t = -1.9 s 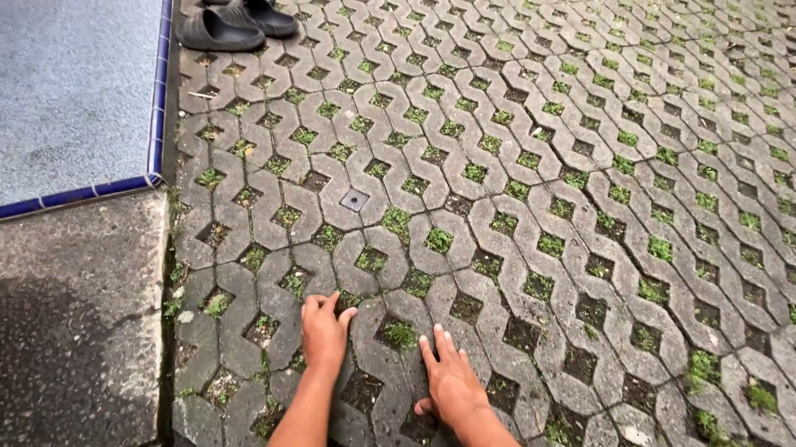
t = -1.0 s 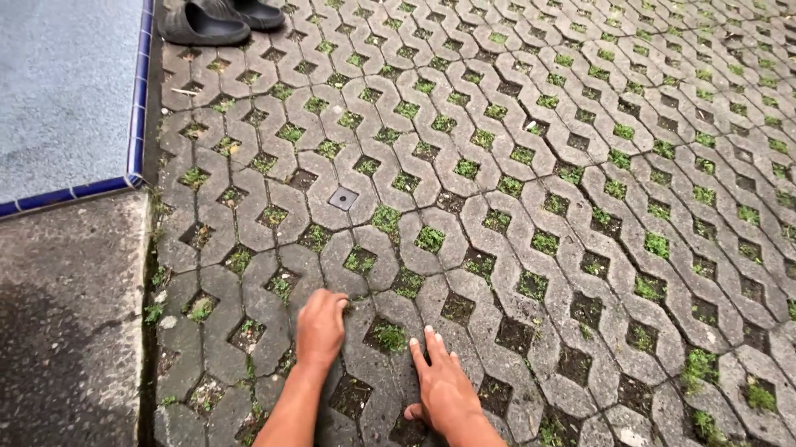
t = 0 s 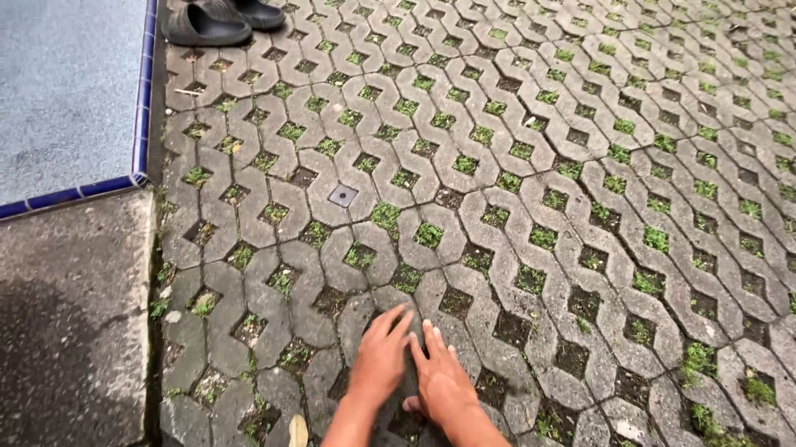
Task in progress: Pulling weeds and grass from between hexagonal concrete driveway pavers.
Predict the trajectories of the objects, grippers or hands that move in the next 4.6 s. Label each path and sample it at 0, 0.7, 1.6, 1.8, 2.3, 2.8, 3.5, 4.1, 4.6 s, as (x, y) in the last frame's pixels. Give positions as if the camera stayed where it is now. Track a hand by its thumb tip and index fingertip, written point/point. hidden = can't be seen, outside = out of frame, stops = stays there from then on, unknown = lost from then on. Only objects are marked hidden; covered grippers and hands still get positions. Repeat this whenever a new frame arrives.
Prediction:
left hand: (404, 338)/(409, 314) (429, 301)/(425, 284) (407, 277)/(404, 277) (416, 282)/(410, 272) (511, 331)/(531, 317) (395, 348)/(390, 316) (405, 345)/(394, 305) (401, 406)/(409, 354) (410, 411)/(415, 364)
right hand: (404, 407)/(414, 332) (412, 387)/(412, 337) (403, 409)/(411, 334) (404, 411)/(412, 334) (404, 380)/(411, 326) (404, 408)/(409, 334) (460, 305)/(463, 299) (502, 320)/(503, 309) (452, 307)/(455, 300)

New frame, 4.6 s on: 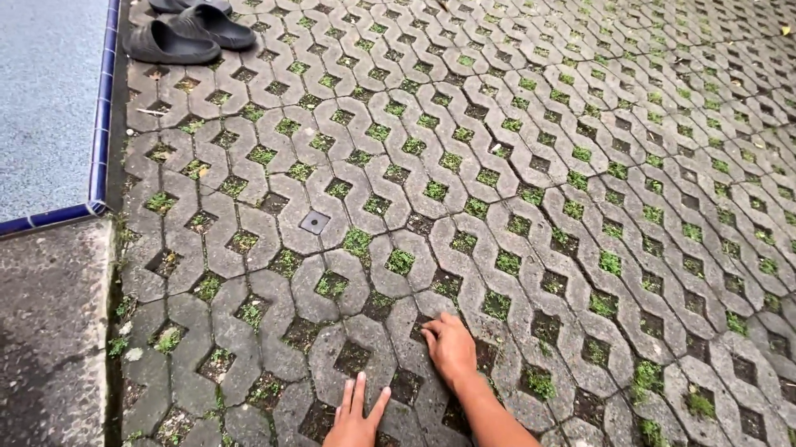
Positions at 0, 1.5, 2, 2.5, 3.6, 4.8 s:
round leafy weed clump: (399, 261) (399, 261) (392, 276) (390, 275) (391, 269) (390, 267)
right hand: (423, 333)/(426, 325) (514, 274)/(510, 286) (390, 282)/(395, 275) (439, 259)/(448, 261) (400, 267)/(399, 261) (385, 269)/(392, 262)

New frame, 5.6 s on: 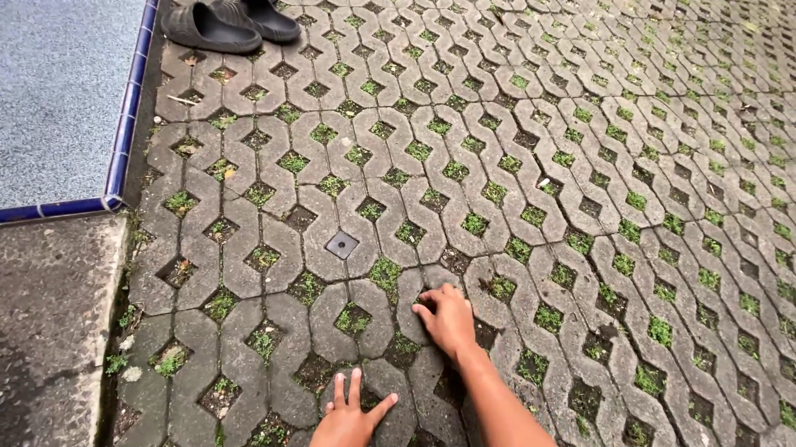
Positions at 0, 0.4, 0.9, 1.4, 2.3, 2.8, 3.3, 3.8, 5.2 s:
broad leafy weed clump: (384, 273) (384, 273) (384, 273) (384, 273) (384, 273) (384, 273) (384, 273) (382, 267) (410, 253)
right hand: (414, 308)/(423, 300) (476, 282)/(471, 283) (434, 312)/(439, 310) (382, 333)/(385, 322) (365, 299)/(368, 292) (409, 259)/(417, 268) (436, 251)/(430, 253) (369, 273)/(380, 259) (401, 248)/(404, 251)

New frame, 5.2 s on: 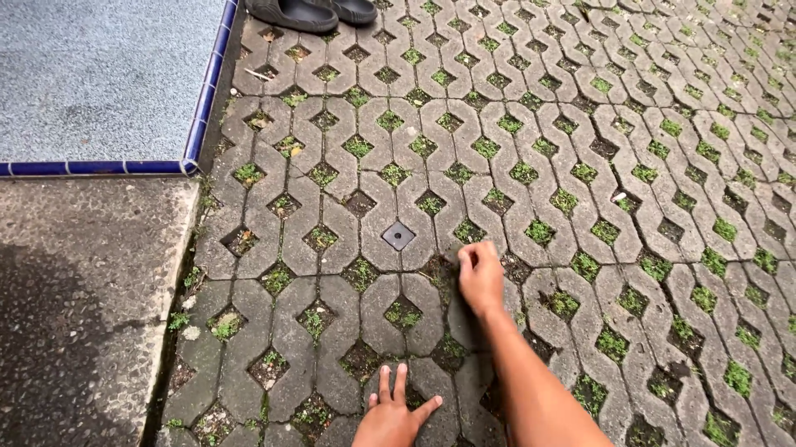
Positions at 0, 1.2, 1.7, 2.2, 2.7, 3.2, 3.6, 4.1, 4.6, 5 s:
sparse green weed tuft: (361, 273) (361, 273) (361, 273) (361, 273) (361, 268) (452, 234) hidden hidden hidden hidden
thin leafy weed sprig: (312, 322) (312, 322) (312, 322) (312, 322) (312, 322) (312, 322) (312, 322) (312, 322) (310, 310) (341, 277)
left hand: (416, 419)/(441, 401) (418, 422)/(441, 397) (415, 418)/(439, 398) (410, 419)/(436, 396) (430, 410)/(445, 399) (437, 418)/(447, 404) (431, 404)/(444, 391) (384, 434)/(417, 393) (283, 418)/(301, 375) (291, 423)/(306, 377)
right hand: (464, 249)/(466, 252) (453, 264)/(462, 254) (474, 258)/(479, 241) (602, 336)/(606, 321) (365, 276)/(365, 257) (425, 237)/(419, 235) (355, 286)/(362, 274) (446, 272)/(448, 269) (313, 322)/(312, 306) (341, 274)/(341, 277)

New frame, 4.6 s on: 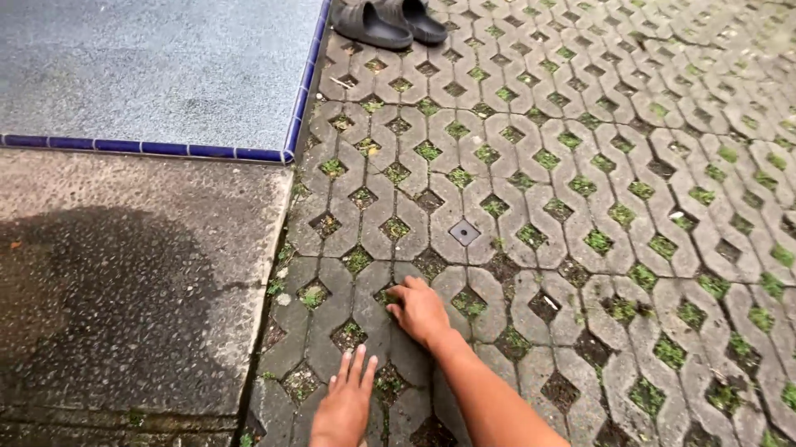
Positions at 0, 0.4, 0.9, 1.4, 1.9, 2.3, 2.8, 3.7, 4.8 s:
thin leafy weed sprig: (388, 297) (418, 268) hidden hidden hidden hidden hidden hidden hidden
small grassy weed tuft: (357, 260) (357, 260) (358, 256) (399, 238) hidden hidden hidden hidden hidden
pale green weed clump: (312, 296) (312, 296) (312, 296) (312, 296) (308, 289) (317, 277) hidden hidden hidden
left hand: (355, 395)/(371, 358) (361, 401)/(374, 361) (365, 401)/(375, 363) (368, 399)/(373, 365) (369, 399)/(375, 363) (369, 401)/(375, 363) (366, 401)/(376, 361) (358, 406)/(371, 361) (344, 436)/(367, 353)
right hand: (390, 308)/(389, 294) (418, 266)/(417, 270) (368, 265)/(367, 253) (402, 237)/(398, 238) (318, 298)/(313, 286) (324, 279)/(322, 278) (363, 334)/(360, 326) (507, 254)/(501, 256) (428, 345)/(426, 346)

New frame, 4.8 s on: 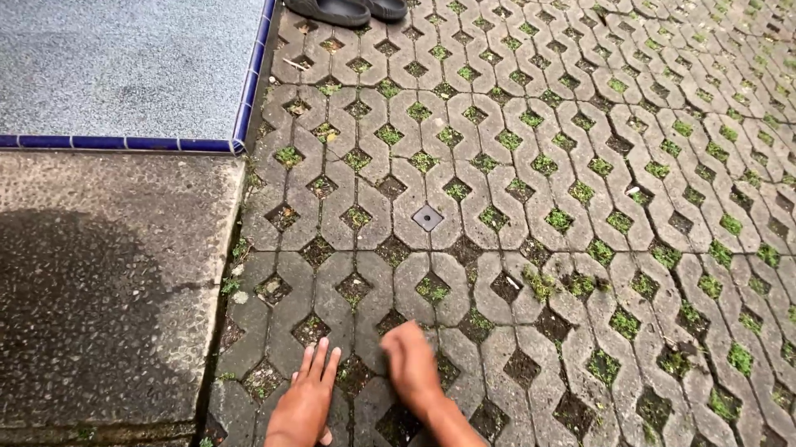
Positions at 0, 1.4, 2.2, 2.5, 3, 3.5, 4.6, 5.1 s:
left hand: (314, 435)/(335, 350) (322, 393)/(327, 358) (323, 366)/(327, 347) (443, 368)/(425, 361) (504, 378)/(520, 358) (499, 383)/(516, 367) (509, 387)/(529, 369) (511, 388)/(530, 371)
right hand: (394, 338)/(393, 339) (576, 297)/(582, 281) (670, 393)/(667, 380) (635, 404)/(638, 403) (631, 406)/(638, 392) outside (611, 343)/(617, 329) (618, 350)/(631, 353)

